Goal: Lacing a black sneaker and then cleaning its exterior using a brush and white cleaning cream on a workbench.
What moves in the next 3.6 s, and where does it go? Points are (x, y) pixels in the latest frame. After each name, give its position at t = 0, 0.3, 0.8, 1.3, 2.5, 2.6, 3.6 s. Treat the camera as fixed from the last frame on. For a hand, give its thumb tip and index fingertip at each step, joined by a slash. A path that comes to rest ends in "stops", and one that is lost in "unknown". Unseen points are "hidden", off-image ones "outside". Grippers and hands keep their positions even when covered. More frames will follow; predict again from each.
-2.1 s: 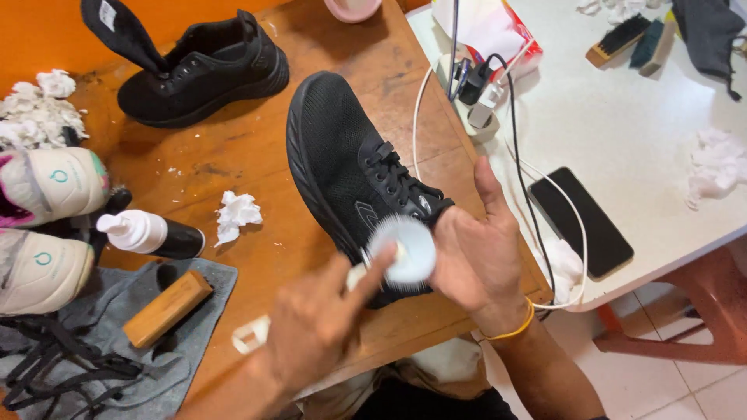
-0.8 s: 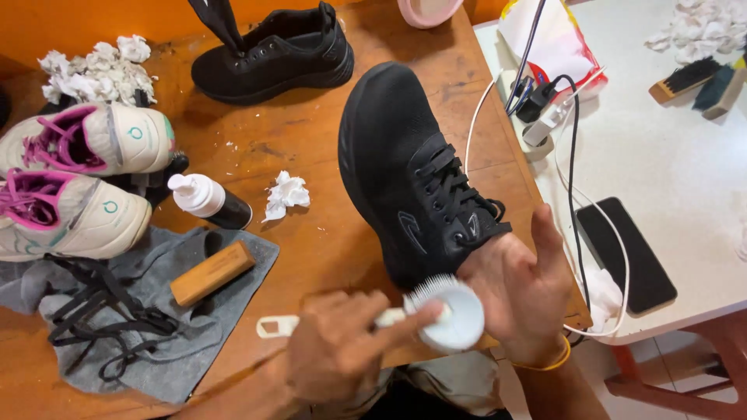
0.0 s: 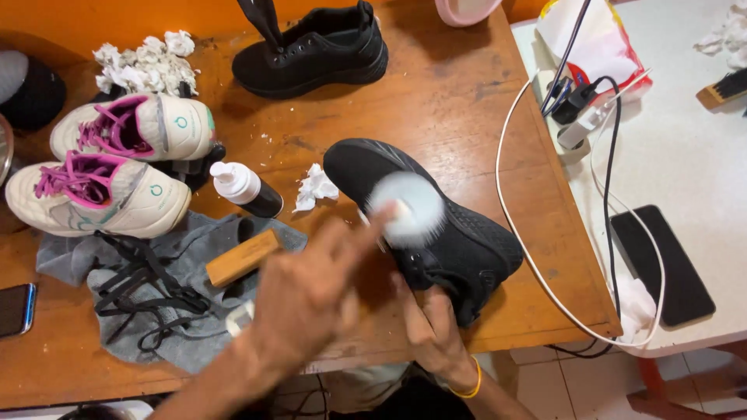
black laced sneaker: (432, 233) (424, 244) (422, 237) (419, 251) (421, 240) (425, 246) (458, 257)
white round-headed brush: (379, 228) (388, 236) (289, 189) (306, 194) (401, 254) (409, 257) (298, 233)
left hand: (340, 277)/(384, 208) (351, 282)/(391, 218) (287, 220)/(297, 164) (301, 239)/(307, 178) (387, 287)/(400, 228) (387, 283)/(402, 224) (332, 259)/(293, 188)
right hand: (409, 296)/(407, 289) (417, 313)/(414, 307) (426, 297)/(426, 272) (420, 313)/(417, 289) (428, 286)/(406, 284) (429, 290)/(410, 281) (480, 287)/(515, 244)

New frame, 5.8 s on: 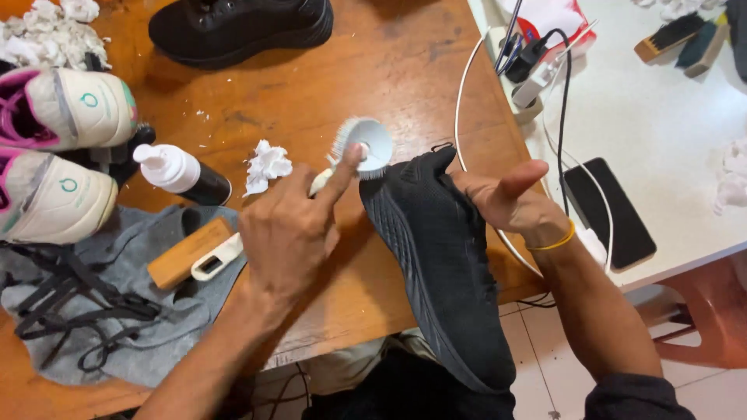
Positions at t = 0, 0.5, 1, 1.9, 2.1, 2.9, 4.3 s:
black laced sneaker: (441, 262) (444, 261) (451, 272) (498, 277) (524, 274) (496, 262) (447, 230)
white round-headed brush: (338, 167) (354, 180) (304, 152) (412, 176) (445, 223) (410, 189) (343, 288)
left hand: (389, 211)/(372, 212) (384, 236)/(399, 205) (299, 191)/(322, 142) (390, 229)/(412, 210) (414, 236)/(457, 221) (381, 231)/(429, 189) (381, 317)/(366, 263)
right hand: (535, 170)/(404, 211) (515, 165)/(405, 207) (477, 277)/(440, 243) (542, 380)/(594, 367) (562, 364)/(606, 377) (538, 332)/(548, 361) (527, 291)/(496, 270)

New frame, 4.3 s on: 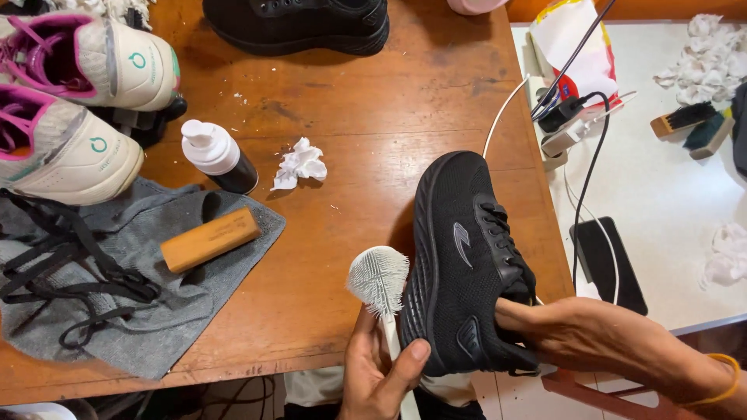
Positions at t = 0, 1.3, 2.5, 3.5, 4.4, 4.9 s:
black laced sneaker: (469, 262) (464, 221) stops
white round-headed brush: (383, 303) (380, 272) (387, 287) (387, 289) (430, 241) (431, 187)
left hand: (423, 342)/(406, 282) (384, 301)/(395, 295) (387, 312)/(394, 320) (387, 316)/(394, 303) (399, 281)/(420, 231) (385, 234)/(428, 175)
right hand: (546, 339)/(516, 312) (538, 299)/(572, 261) (581, 254)/(625, 241) stops

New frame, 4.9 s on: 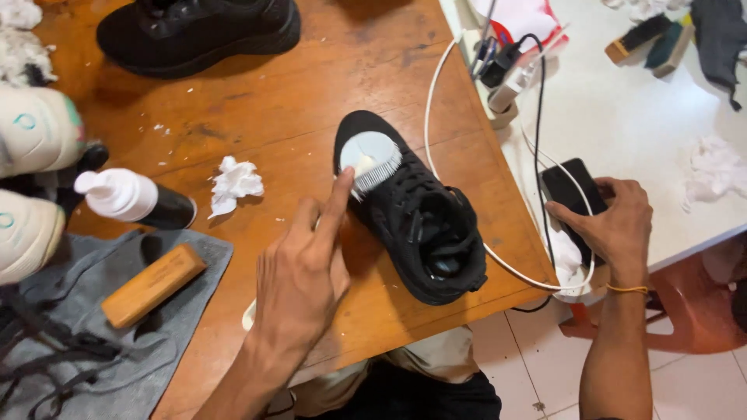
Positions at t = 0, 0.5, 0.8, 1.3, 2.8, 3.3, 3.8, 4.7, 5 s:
white round-headed brush: (355, 181) (361, 192) (354, 193) (353, 195) stops
left hand: (322, 240)/(345, 170) (327, 234)/(353, 181) (320, 234)/(346, 184) stops
right hand: (549, 203)/(590, 184) (554, 212)/(601, 195) (553, 210)/(603, 199) (555, 210)/(602, 199) (555, 216)/(594, 186) (556, 215)/(595, 187) (556, 215)/(601, 191) (561, 225)/(606, 201) (562, 224)/(606, 200)

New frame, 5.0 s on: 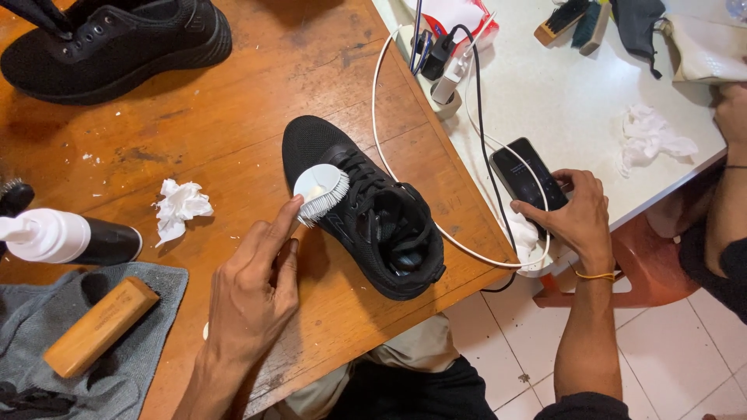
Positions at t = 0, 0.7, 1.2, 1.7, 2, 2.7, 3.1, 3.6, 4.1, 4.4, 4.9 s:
black laced sneaker: (362, 208) (362, 208) (362, 208) (362, 208) (362, 208) (362, 208) (362, 208) (368, 212) (388, 224) (391, 219) (390, 218)
white round-headed brush: (307, 209) (309, 208) (310, 207) (309, 208) (309, 209) (309, 209) (276, 195) (269, 193) (288, 197) (357, 213) (352, 210)
left hand: (287, 248)/(297, 199) (293, 246)/(300, 200) (296, 246)/(301, 200) (296, 246)/(300, 201) (295, 246)/(302, 201) (290, 245)/(296, 199) (262, 241)/(260, 192) (256, 236)/(253, 192) (263, 243)/(280, 186) (301, 245)/(331, 193) (310, 243)/(327, 198)
right hand: (516, 205)/(553, 178) (516, 204)/(551, 174) (547, 163)/(544, 158) (541, 171)/(542, 159) (553, 164)/(546, 157) (590, 147)/(590, 134) (464, 251)/(447, 237) (390, 260)/(403, 248) (403, 271)/(423, 260) stops

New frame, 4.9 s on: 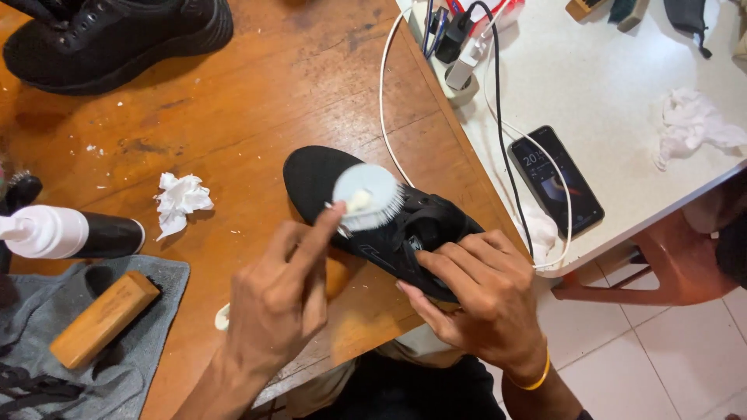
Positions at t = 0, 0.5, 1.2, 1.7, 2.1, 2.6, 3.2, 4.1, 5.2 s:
black laced sneaker: (388, 222) (383, 223) (380, 225) (367, 234) (362, 237) (366, 238) (366, 238) (366, 238) (354, 245)
white round-headed brush: (347, 212) (326, 205) (299, 194) (289, 186) (274, 176) (289, 195) (275, 193) (276, 194) (284, 193)
left hand: (304, 245)/(319, 201) (291, 226)/(305, 181) (260, 226)/(282, 176) (256, 224)/(275, 176) (254, 219)/(274, 167) (257, 229)/(276, 184) (239, 243)/(264, 181) (251, 230)/(263, 185) (256, 235)/(271, 188)
right hand: (397, 277)/(419, 263) (386, 276)/(417, 261) (388, 273)/(417, 265) (367, 308)/(388, 279) (364, 299)/(384, 282) (486, 278)/(495, 243) (570, 165)/(567, 161) (554, 161)/(548, 150) (382, 266)/(380, 212)

